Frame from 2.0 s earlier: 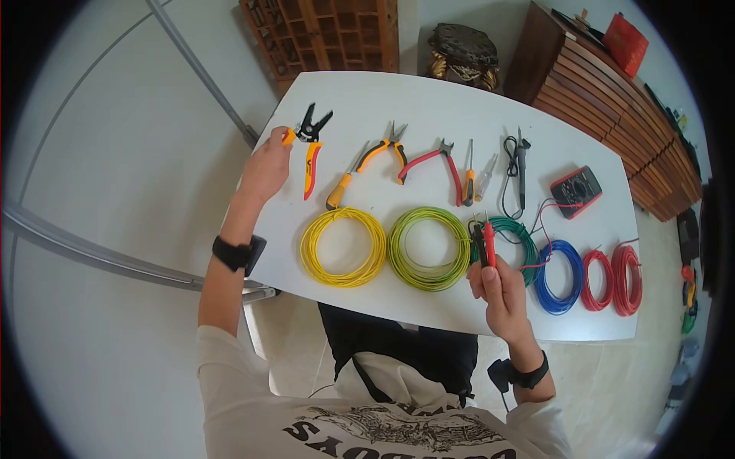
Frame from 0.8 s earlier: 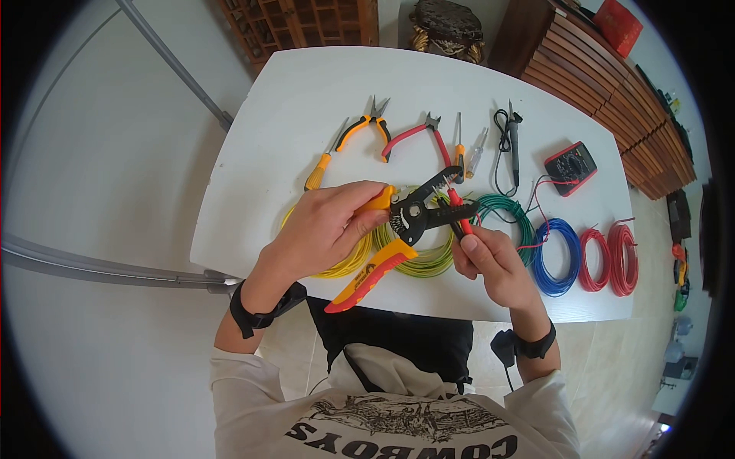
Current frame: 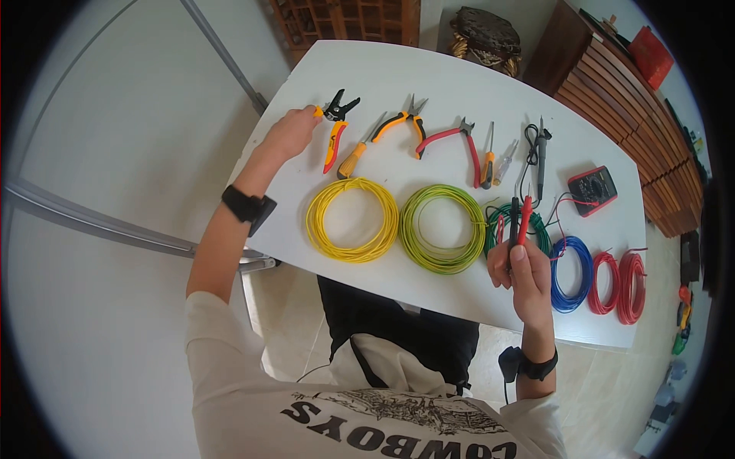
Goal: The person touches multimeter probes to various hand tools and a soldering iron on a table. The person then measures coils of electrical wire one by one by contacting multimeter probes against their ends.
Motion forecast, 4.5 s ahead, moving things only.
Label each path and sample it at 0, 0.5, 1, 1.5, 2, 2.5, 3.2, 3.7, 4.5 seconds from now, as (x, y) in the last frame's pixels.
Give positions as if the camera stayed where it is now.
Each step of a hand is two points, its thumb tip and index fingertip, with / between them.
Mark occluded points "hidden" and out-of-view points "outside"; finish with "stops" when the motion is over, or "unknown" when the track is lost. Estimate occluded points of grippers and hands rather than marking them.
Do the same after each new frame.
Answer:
large orange and black screwdriver: (361, 148) (361, 148) (361, 134) (417, 203) (414, 215) (389, 147) (366, 141) stops
orange and black needle-nose pliers: (409, 116) (409, 116) (409, 116) (409, 116) (409, 116) (409, 116) (409, 116) (411, 117) (432, 151)
red multimeter probe: (525, 223) (517, 233) (514, 234) (452, 220) (455, 223) (486, 221) (490, 234) (499, 245) (502, 201)
black multimeter probe: (514, 223) (507, 234) (506, 238) (447, 221) (447, 229) (476, 226) (480, 236) (489, 244) (496, 201)
left hand: (318, 116)/(311, 116) (320, 128)/(310, 122) (361, 144)/(358, 137) (400, 216)/(417, 207) (402, 227)/(412, 216) (388, 167)/(388, 153) (367, 149)/(354, 140) (403, 122)/(396, 112) (417, 154)/(429, 146)
right hand: (518, 245)/(500, 266) (512, 253)/(497, 272) (509, 255)/(492, 272) (456, 242)/(463, 252) (461, 242)/(460, 272) (483, 245)/(473, 271) (490, 257)/(480, 275) (499, 268)/(488, 282) (503, 222)/(491, 244)

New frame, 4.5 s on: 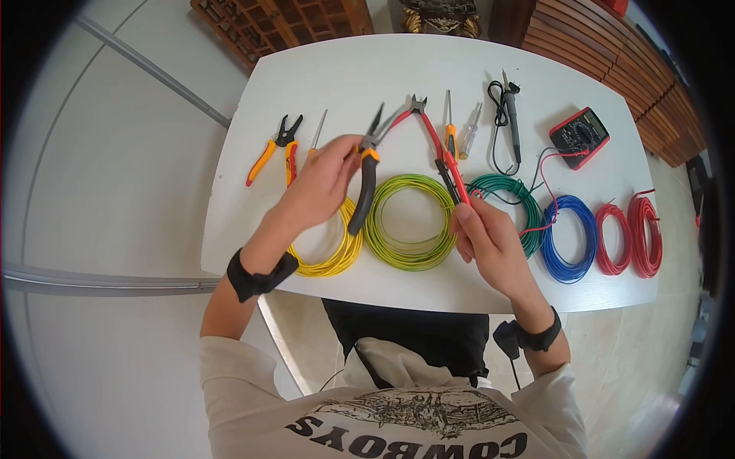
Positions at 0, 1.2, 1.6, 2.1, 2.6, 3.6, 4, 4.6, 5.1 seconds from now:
orange and black needle-nose pliers: (367, 147) (383, 202) (341, 119) (348, 122) (358, 144) (343, 126) stops
red-handled diagonal cutters: (416, 111) (416, 111) (416, 111) (416, 111) (416, 111) (417, 95) (426, 149) (426, 178) (413, 115)
red multimeter probe: (457, 182) (433, 196) (492, 167) (507, 173) (510, 176) (519, 130) (485, 147) (475, 181) (525, 145)
black multimeter probe: (449, 185) (427, 204) (481, 173) (497, 177) (499, 180) (508, 134) (475, 154) (469, 188) (515, 147)
left hand: (352, 156)/(364, 143) (361, 211)/(375, 197) (328, 125)/(328, 121) (340, 126)/(334, 124) (358, 115)/(349, 107) (400, 101)/(404, 91) (409, 151)/(427, 143) (404, 180)/(422, 167) (398, 121)/(405, 114)
right hand: (461, 207)/(456, 234) (440, 215)/(454, 246) (491, 196)/(483, 224) (506, 199)/(496, 225) (509, 200)/(501, 230) (520, 158)/(509, 190) (489, 173)/(485, 201) (484, 198)/(496, 233) (529, 171)/(521, 206)

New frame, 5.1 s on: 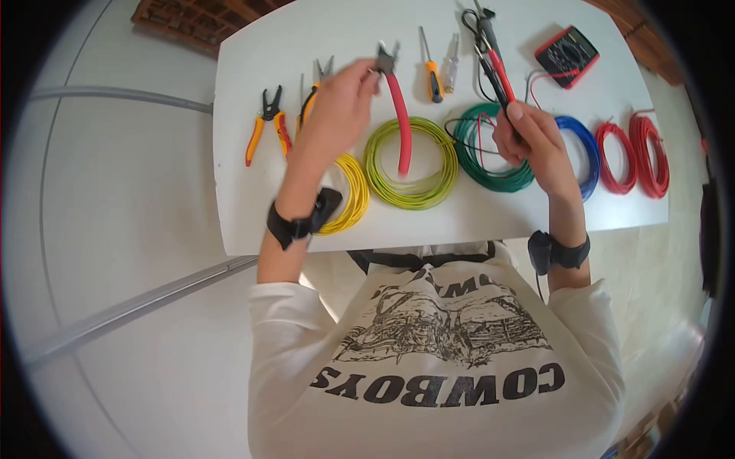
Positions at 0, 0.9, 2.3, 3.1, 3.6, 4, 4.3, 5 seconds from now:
small orange and black screwdriver: (431, 67) (432, 67) (437, 134) (433, 71) stops
clear voltage tester screwdriver: (450, 63) (450, 63) (450, 63) (450, 63) (453, 61) (451, 35) (460, 76) (464, 100)
red multimeter probe: (503, 79) (514, 87) (478, 118) (501, 116) (511, 112) (527, 98) (503, 87) (499, 103)
black multimeter probe: (494, 83) (506, 92) (473, 125) (495, 122) (503, 117) (519, 101) (495, 90) (494, 113)
left hand: (370, 77)/(377, 67) (435, 68)/(412, 60) (426, 156)/(442, 120) (441, 77)/(431, 60) (466, 63)/(442, 57) (456, 46)/(441, 45) (451, 93)/(461, 97) (452, 114)/(456, 120)
right hand: (511, 105)/(510, 139) (520, 114)/(517, 143) (489, 133)/(498, 162) (517, 135)/(524, 158) (524, 130)/(529, 154) (536, 118)/(533, 144) (511, 107)/(517, 127) (512, 121)/(525, 154)

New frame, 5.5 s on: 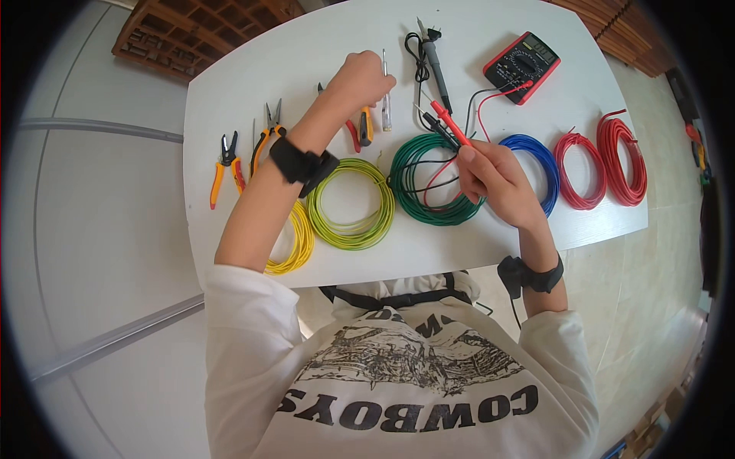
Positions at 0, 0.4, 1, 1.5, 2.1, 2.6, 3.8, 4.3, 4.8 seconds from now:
gray soldering iron with cord: (434, 63) (434, 63) (429, 61) (394, 57) (352, 131) (365, 124) (419, 73) stops
red multimeter probe: (452, 125) (463, 124) (494, 92) (458, 85) (409, 106) (420, 100) (469, 89) (268, 210) (293, 165)
black multimeter probe: (444, 134) (454, 131) (485, 96) (449, 92) (403, 113) (415, 109) (452, 99) (279, 225) (217, 239)
left hand: (389, 79)/(377, 85) (397, 89)/(378, 92) (441, 73)/(416, 47) (398, 76)/(387, 52) (356, 152)/(351, 121) (362, 147)/(359, 119) (402, 144)/(409, 107) (287, 224)/(282, 218) (219, 235)/(222, 222)
right hand: (465, 146)/(471, 180) (475, 145)/(480, 179) (500, 111)/(493, 144) (466, 110)/(471, 142) (417, 127)/(440, 149) (433, 116)/(453, 150) (472, 121)/(441, 90) (287, 243)/(249, 196) (290, 189)/(281, 160)

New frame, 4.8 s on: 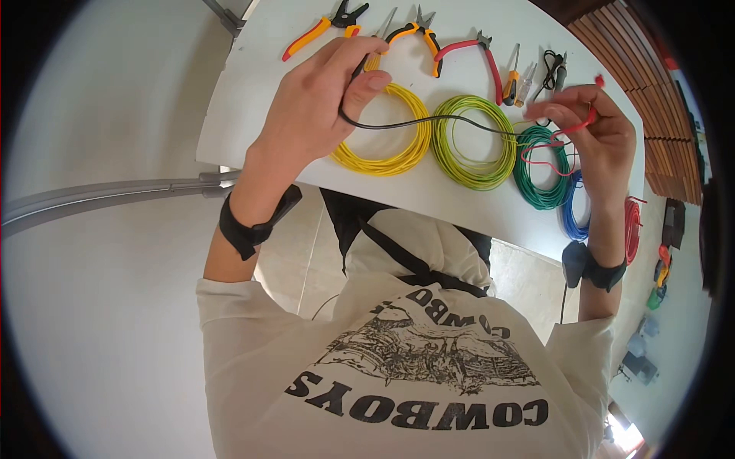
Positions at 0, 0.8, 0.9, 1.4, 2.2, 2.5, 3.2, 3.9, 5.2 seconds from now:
red multimeter probe: (596, 98) (441, 67) (441, 71) (438, 81) (440, 83) (440, 85) (598, 144) (571, 142) (573, 142)
black multimeter probe: (355, 76) (338, 79) (339, 79) (335, 88) (333, 90) (337, 87) (551, 109) (523, 122) (521, 143)
left hand: (383, 70)/(376, 61) (360, 64)/(363, 66) (358, 66)/(362, 67) (346, 77)/(355, 75) (342, 79)/(352, 78) (346, 78)/(355, 77) (592, 133)/(581, 135) (544, 126)/(542, 123) (540, 151)/(535, 144)
right hand: (564, 103)/(556, 74) (415, 50)/(401, 72) (411, 61)/(396, 75) (408, 80)/(412, 82) (407, 81)/(411, 85) (409, 84)/(412, 85) (589, 135)/(581, 134) (553, 127)/(552, 132) (555, 127)/(555, 131)

